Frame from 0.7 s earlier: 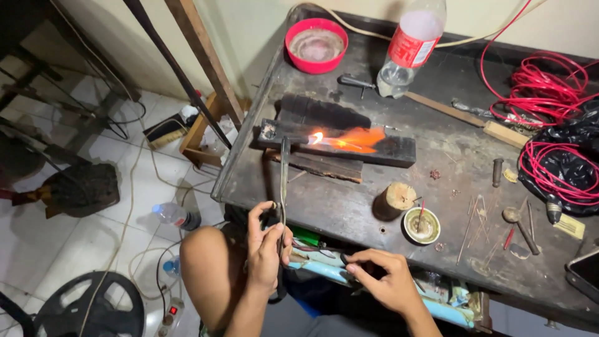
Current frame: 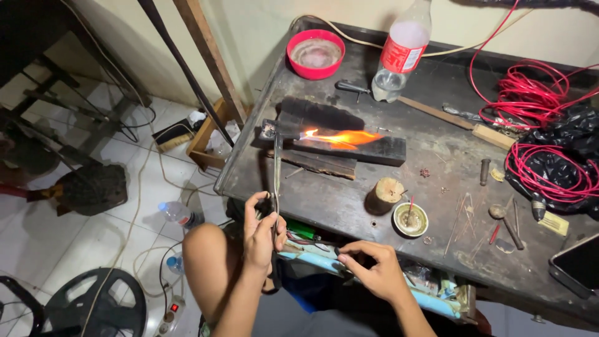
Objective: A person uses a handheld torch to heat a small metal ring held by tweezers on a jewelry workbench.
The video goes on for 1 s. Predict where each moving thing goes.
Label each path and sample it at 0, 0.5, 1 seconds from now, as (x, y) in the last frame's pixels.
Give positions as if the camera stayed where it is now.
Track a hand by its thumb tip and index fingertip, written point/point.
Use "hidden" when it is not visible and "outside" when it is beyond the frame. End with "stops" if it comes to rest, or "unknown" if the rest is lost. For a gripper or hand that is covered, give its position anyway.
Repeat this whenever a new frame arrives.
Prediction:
handheld metal gas torch: (276, 185) (283, 190) (145, 152)
left hand: (275, 215)/(269, 196) (279, 217)/(275, 197) (161, 188)/(142, 169)

